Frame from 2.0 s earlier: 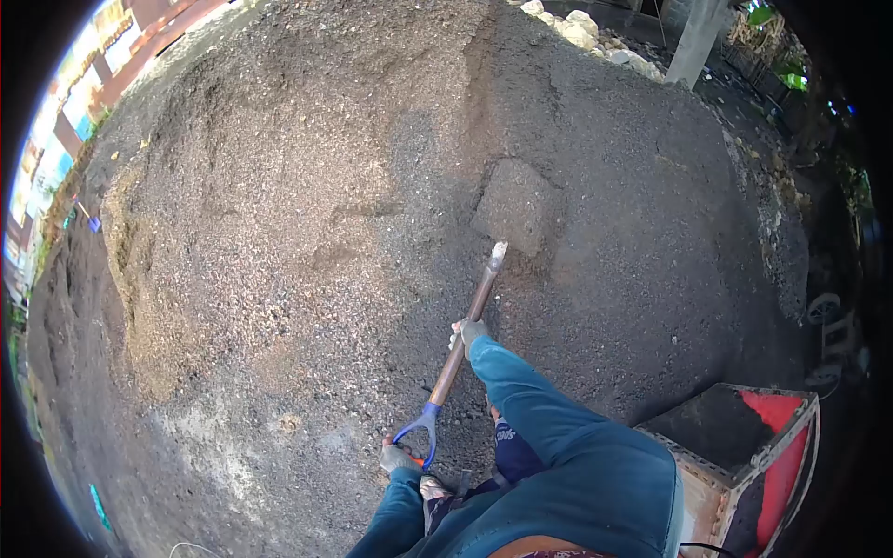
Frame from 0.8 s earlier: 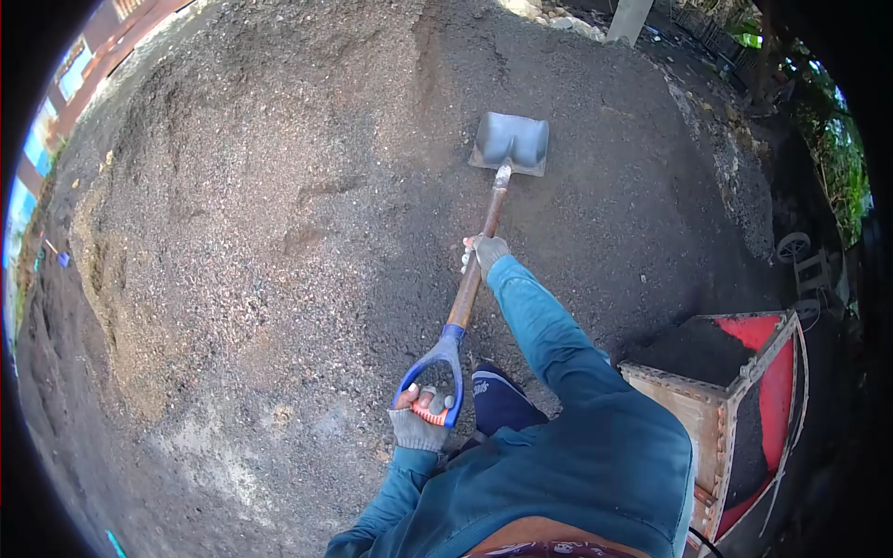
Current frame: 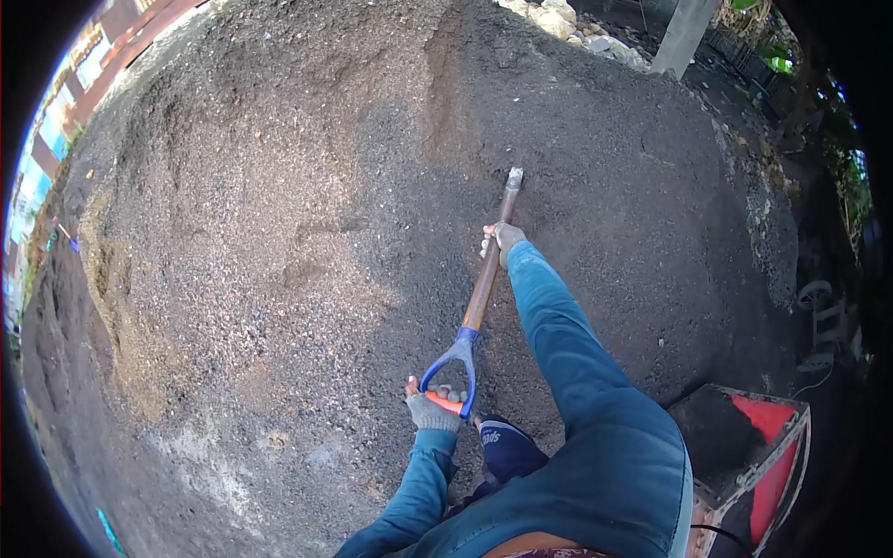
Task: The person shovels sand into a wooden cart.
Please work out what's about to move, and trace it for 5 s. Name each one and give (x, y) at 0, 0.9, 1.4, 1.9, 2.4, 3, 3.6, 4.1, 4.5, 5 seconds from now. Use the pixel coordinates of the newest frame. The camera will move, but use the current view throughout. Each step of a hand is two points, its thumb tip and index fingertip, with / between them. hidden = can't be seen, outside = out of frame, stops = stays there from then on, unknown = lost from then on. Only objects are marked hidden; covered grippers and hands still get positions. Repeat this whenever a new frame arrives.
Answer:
metal shovel with wooden shaft and blue handle: (488, 275) (628, 479) (467, 452) (478, 257) (464, 306) (550, 441) (545, 471) (415, 301) (429, 267) (443, 373)
left hand: (410, 376)/(429, 385) (514, 469)/(504, 464) (360, 553)/outside (432, 353)/(447, 364) (397, 421)/(420, 424) (389, 483)/(400, 503) (382, 526)/(388, 529) (361, 437)/(380, 443) (378, 379)/(399, 385) (346, 476)/(355, 481)
right hand: (485, 227)/(488, 228) (666, 447)/(660, 454) (460, 414)/(464, 415) (468, 218)/(471, 217) (455, 268)/(457, 271) (548, 429)/(547, 430) (562, 426)/(561, 429) (405, 267)/(408, 267) (418, 241)/(422, 239) (432, 359)/(440, 358)

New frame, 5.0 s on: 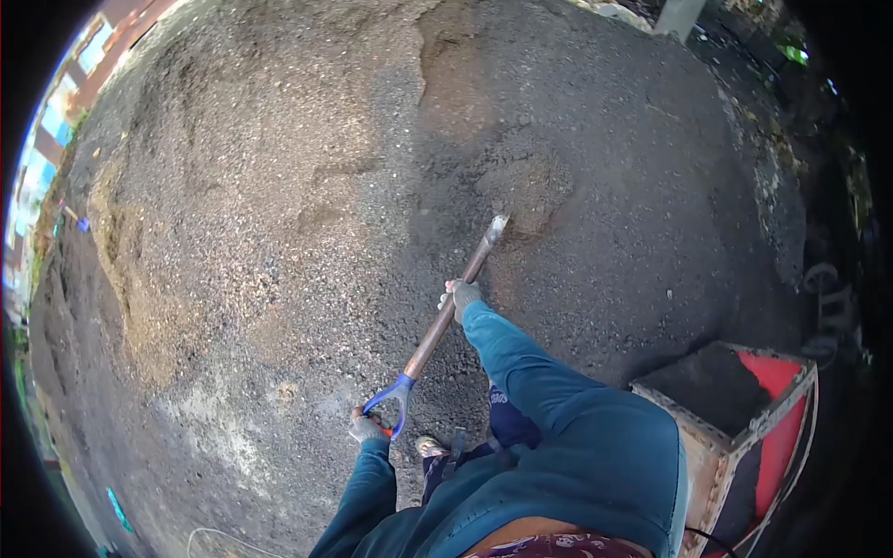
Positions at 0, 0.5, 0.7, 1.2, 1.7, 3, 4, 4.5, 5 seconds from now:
metal shovel with wooden shaft and blue handle: (458, 296) (656, 363) (636, 376) (393, 414) (442, 310) (434, 345) (472, 372) (420, 263) (482, 317)
left hand: (356, 406)/(366, 412) (551, 260)/(539, 273) (482, 311)/(469, 322) (335, 523)/(351, 524) (337, 403)/(348, 414) (340, 433)/(349, 439) (352, 497)/(361, 504) (359, 381)/(369, 381) (358, 414)/(368, 418)
right hand: (446, 282)/(455, 282) (678, 356)/(678, 358) (651, 352)/(650, 354) (380, 431)/(385, 431) (434, 294)/(438, 296) (429, 334)/(431, 337) (446, 385)/(447, 385) (410, 238)/(416, 246) (475, 301)/(477, 309)

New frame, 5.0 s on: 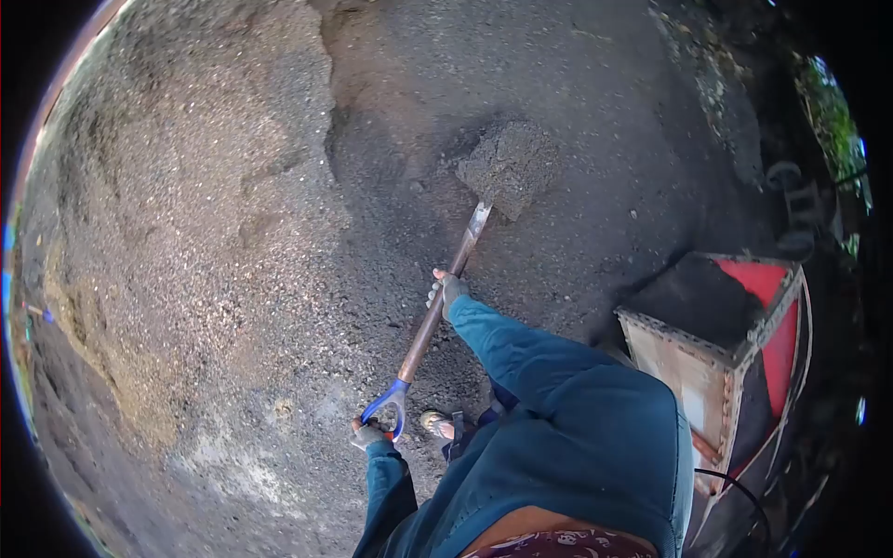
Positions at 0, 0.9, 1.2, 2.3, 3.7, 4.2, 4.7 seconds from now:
metal shovel with wooden shaft and blue handle: (446, 286) (472, 326) (386, 405) (639, 346) (608, 289) (517, 303) (386, 330)
left hand: (353, 419)/(364, 419) (365, 463)/(380, 469) (382, 535)/(395, 527) (492, 416)/(492, 420) (424, 255)/(420, 274) (348, 400)/(363, 412) (356, 454)/(369, 456)
right hand: (435, 271)/(439, 278) (449, 338)/(452, 343) (464, 318)/(471, 319) (647, 297)/(644, 302) (613, 271)/(615, 273) (497, 299)/(499, 299) (408, 316)/(410, 321)

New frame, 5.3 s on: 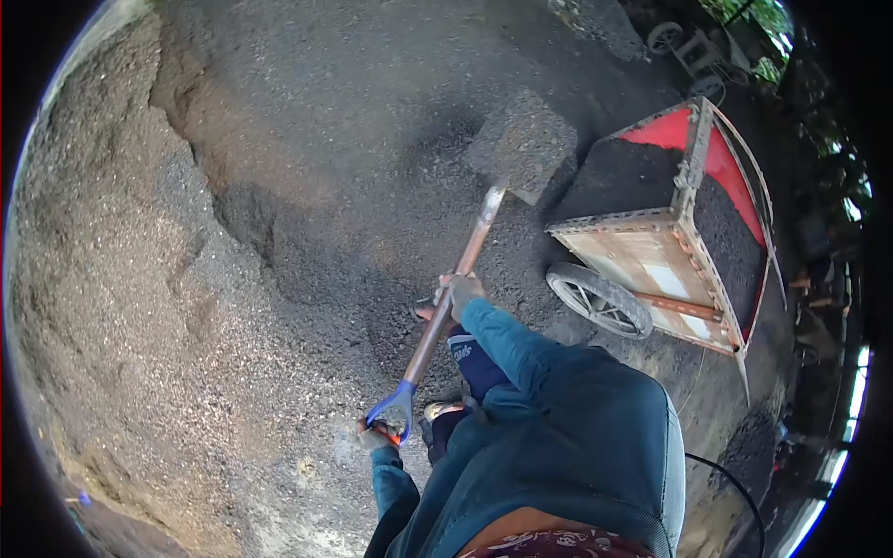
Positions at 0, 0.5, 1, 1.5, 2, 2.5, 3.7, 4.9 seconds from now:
metal shovel with wooden shaft and blue handle: (463, 269) (470, 268) (372, 404) (385, 316) (519, 190) (386, 413) (566, 340) (736, 367)
left hand: (356, 418)/(373, 423) (349, 417)/(372, 425) (396, 527)/(411, 521) (330, 469)/(346, 474) (320, 204)/(328, 226) (447, 549)/(459, 542) (409, 513)/(418, 501) (750, 335)/(741, 335)
right hand: (442, 276)/(450, 274) (455, 255)/(458, 254) (400, 309)/(408, 310) (368, 329)/(374, 325) (531, 167)/(533, 170) (401, 373)/(404, 371) (543, 288)/(545, 290) (751, 414)/(759, 404)

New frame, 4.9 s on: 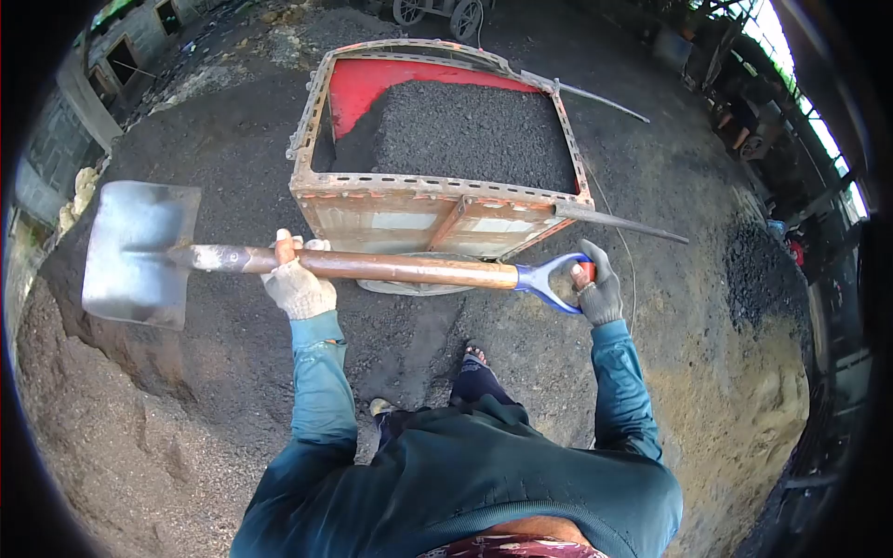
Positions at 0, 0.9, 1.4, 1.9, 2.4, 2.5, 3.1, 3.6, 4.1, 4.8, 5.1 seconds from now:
metal shovel with wooden shaft and blue handle: (342, 265) (532, 41) (411, 24) (415, 43) (401, 49) (386, 46) (424, 45) (446, 18) (412, 39) (491, 54) (509, 44)
left hand: (283, 233)/(284, 241) (514, 88)/(486, 88) (427, 45)/(423, 26) (417, 82)/(408, 77) (402, 96)/(391, 92) (381, 91)/(369, 84) (424, 74)/(416, 69) (447, 44)/(437, 39) (410, 65)/(403, 64) (502, 60)/(485, 48) (528, 46)/(515, 28)
right hand: (577, 269)/(587, 246) (803, 83)/(772, 21) outside outside outside outside outside outside outside outside outside

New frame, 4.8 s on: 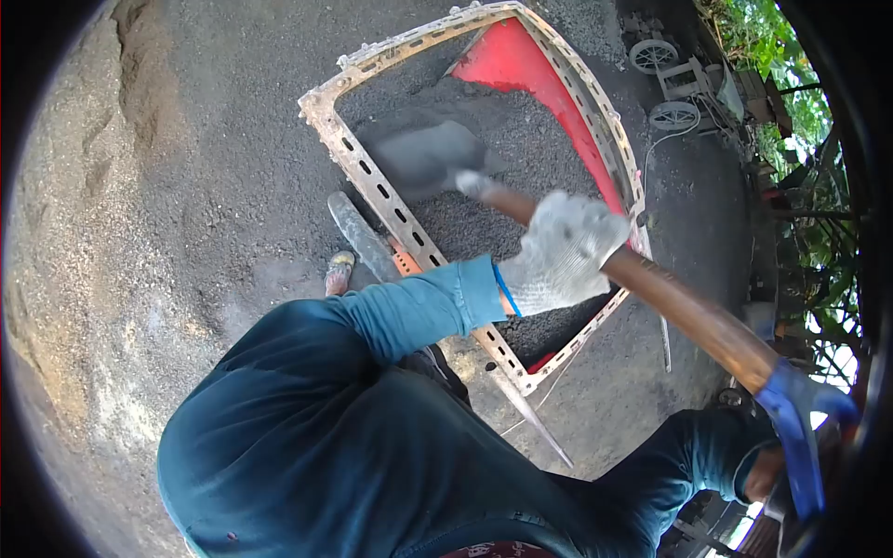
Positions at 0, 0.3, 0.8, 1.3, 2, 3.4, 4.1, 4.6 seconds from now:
metal shovel with wooden shaft and blue handle: (607, 257) (638, 281) (673, 296) (670, 295) (581, 390) (276, 265) (196, 243) (261, 244)
left hand: (615, 260)/(620, 228) (654, 298)/(674, 273) (632, 261)/(642, 244) (611, 215)/(608, 209) (608, 336)/(601, 337) (282, 252)/(283, 257) (208, 232)/(204, 238) (265, 284)/(264, 280)
right hand: (823, 444)/(832, 403) (802, 484)/(816, 449) (798, 454)/(808, 424) (754, 517)/(781, 471) outside (348, 387)/(345, 385) (237, 355)/(237, 359) (243, 435)/(240, 429)

